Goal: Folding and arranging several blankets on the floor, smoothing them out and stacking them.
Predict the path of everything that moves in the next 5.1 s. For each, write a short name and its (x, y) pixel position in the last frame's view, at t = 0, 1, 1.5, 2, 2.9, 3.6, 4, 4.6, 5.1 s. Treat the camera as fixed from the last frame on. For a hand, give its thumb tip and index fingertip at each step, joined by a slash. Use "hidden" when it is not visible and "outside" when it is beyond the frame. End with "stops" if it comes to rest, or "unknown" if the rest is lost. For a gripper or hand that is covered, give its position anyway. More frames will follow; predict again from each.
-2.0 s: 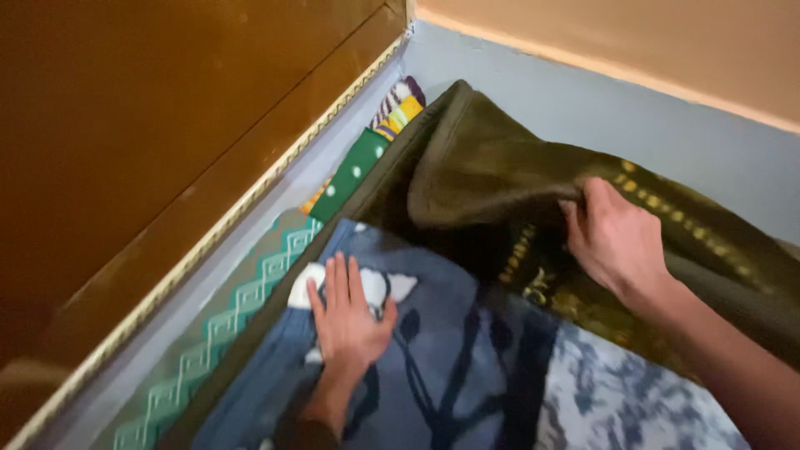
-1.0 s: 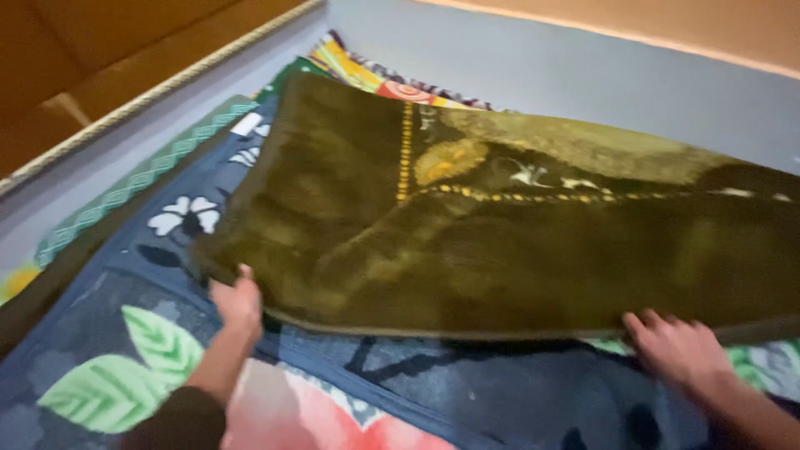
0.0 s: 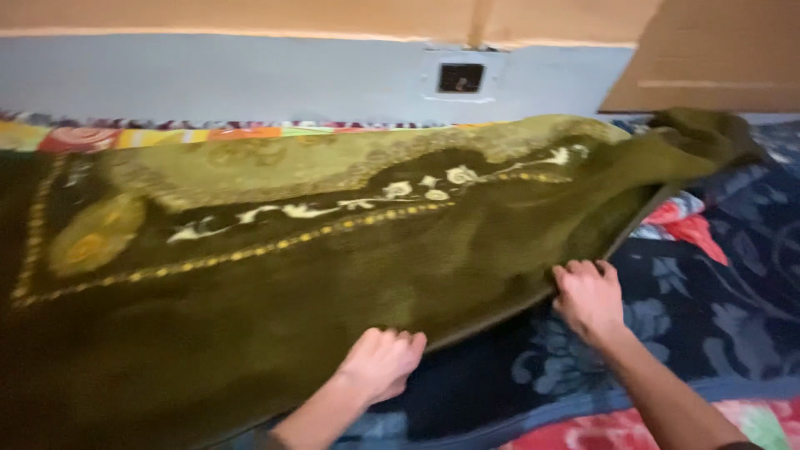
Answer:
olive green blanket with gold pattern: (338, 256) (507, 191) (527, 185) (549, 196) (701, 235) (665, 254) (618, 244) (489, 258) (346, 265)
left hand: (399, 364)/(409, 352) (550, 227)/(548, 211) (549, 234)/(544, 218) (683, 231)/(655, 217) (795, 354)/(796, 344) outside/(764, 319) (632, 360)/(659, 309) (528, 402)/(537, 372) (253, 387)/(249, 419)
right hand: (559, 297)/(561, 283) (635, 262)/(645, 265) (646, 233)/(630, 248) (718, 195)/(716, 206) outside outside (795, 342)/(777, 368) (694, 284)/(712, 248) (450, 373)/(421, 348)

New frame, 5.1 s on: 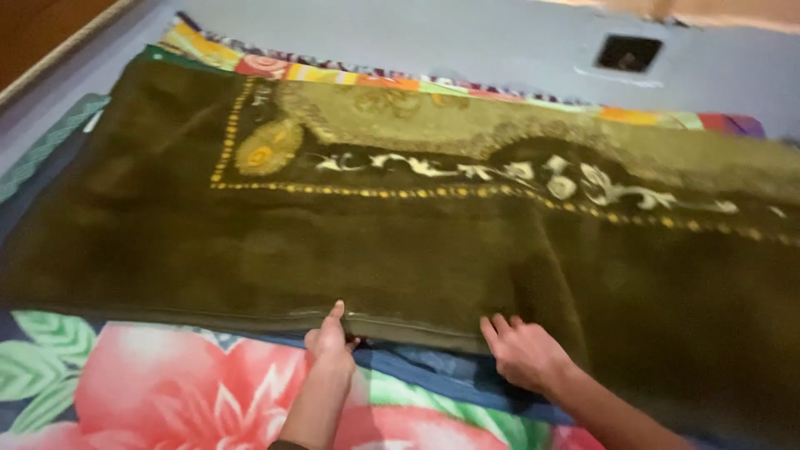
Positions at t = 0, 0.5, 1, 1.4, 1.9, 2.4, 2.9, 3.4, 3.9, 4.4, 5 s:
olive green blanket with gold pattern: (438, 225) (345, 189) (263, 178) (195, 167) (151, 116) (210, 109) (241, 142) (226, 197) (226, 197) (265, 209) (238, 215)
blue blanket with red flowers: (262, 394) (262, 394) (262, 394) (262, 394) (262, 394) (262, 394) (262, 394) (262, 394) (262, 394) (173, 376) (173, 386)
left hand: (341, 300)/(333, 323) (173, 304)/(219, 289) (102, 304)/(81, 312) outside (132, 134)/(136, 124) (127, 104)/(99, 101) (106, 112)/(93, 107) (81, 190)/(83, 169) (48, 254)/(39, 228) (21, 301)/(15, 318) (55, 300)/(53, 295)
right hand: (506, 349)/(486, 319) (310, 267)/(310, 258) (271, 208)/(271, 201) (227, 224)/(219, 199) (218, 145)/(214, 123) (221, 142)/(228, 124) (222, 150)/(224, 130) (184, 236)/(187, 207) (173, 280)/(189, 251) (297, 265)/(322, 264) (315, 298)/(341, 310)

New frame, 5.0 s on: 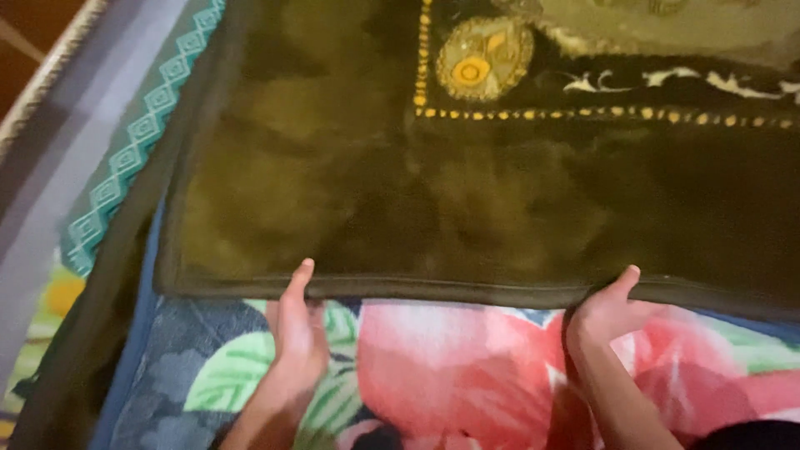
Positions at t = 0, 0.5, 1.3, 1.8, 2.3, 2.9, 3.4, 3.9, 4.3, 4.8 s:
olive green blanket with gold pattern: (488, 162) (453, 191) (605, 81) (677, 181) hidden outside outside outside hidden outside
blue blanket with red flowers: (438, 369) (453, 395) (549, 320) outside outside outside outside outside hidden outside
left hand: (316, 284)/(297, 275) (344, 330)/(342, 288) outside/(263, 9) (146, 443)/(129, 415) outside outside outside outside unknown
right hand: (627, 270)/(668, 285) (640, 281)/(644, 272) outside outside outside outside outside outside unknown

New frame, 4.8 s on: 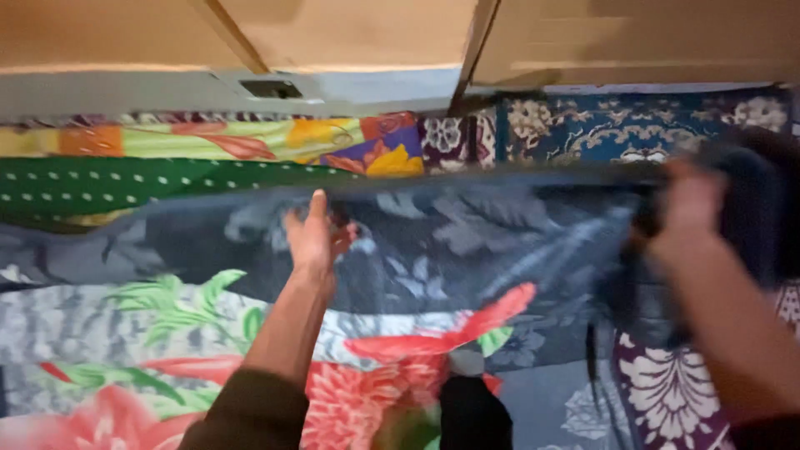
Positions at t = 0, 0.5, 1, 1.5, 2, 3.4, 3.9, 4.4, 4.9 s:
olive green blanket with gold pattern: (500, 172) (501, 136) stops
blue blanket with red flowers: (388, 312) (387, 298) (387, 298) (387, 298) (387, 298) (388, 249) (393, 275) (421, 219) (403, 261)
left hand: (323, 202)/(306, 219) (360, 323)/(349, 316) (362, 320)/(363, 312) (322, 265)/(328, 261) (298, 301)/(311, 319) (354, 191)/(348, 167) (324, 245)/(323, 228) (267, 154)/(255, 148) (349, 243)/(329, 246)
right hand: (634, 223)/(671, 186) (541, 309)/(541, 310) (477, 290)/(484, 284) (484, 245)/(487, 239) (499, 327)/(516, 304) (433, 197)/(453, 166) (514, 220)/(516, 212) (674, 108)/(688, 87) (528, 237)/(552, 242)

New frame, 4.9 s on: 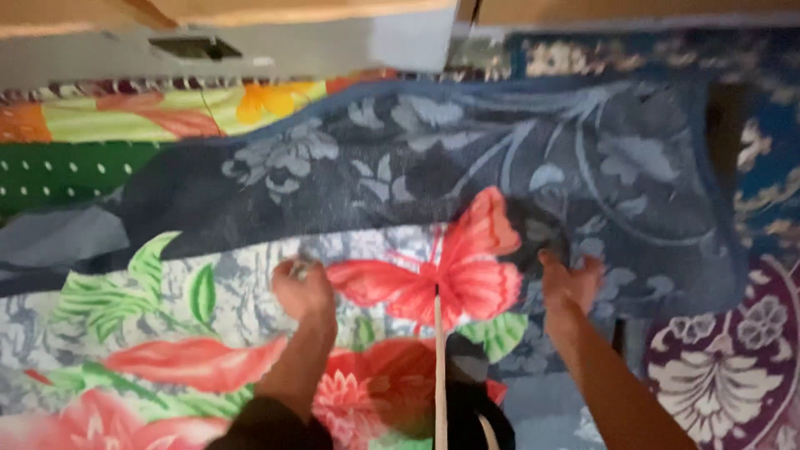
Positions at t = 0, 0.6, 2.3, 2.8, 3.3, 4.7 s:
olive green blanket with gold pattern: (725, 125) hidden hidden outside outside outside
blue blanket with red flowers: (388, 275) (375, 283) hidden outside outside outside
left hand: (320, 258)/(297, 261) (277, 309)/(288, 299) unknown
right hand: (542, 248)/(573, 251) (543, 274)/(537, 268) unknown

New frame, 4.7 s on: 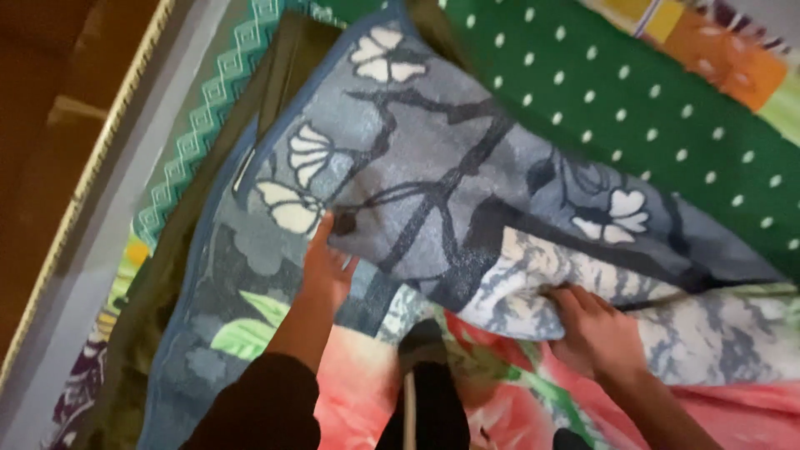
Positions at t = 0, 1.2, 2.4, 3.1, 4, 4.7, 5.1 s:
olive green blanket with gold pattern: (281, 87) (385, 387) (51, 373) hidden hidden hidden hidden
blue blanket with red flowers: (438, 269) outside (453, 259) (715, 401) outside outside outside
left hand: (329, 220)/(327, 226) outside (376, 254)/(375, 243) (799, 405)/(763, 386) outside outside outside
right hand: (546, 335)/(546, 295) outside (646, 124)/(647, 98) (797, 189)/outside outside outside outside

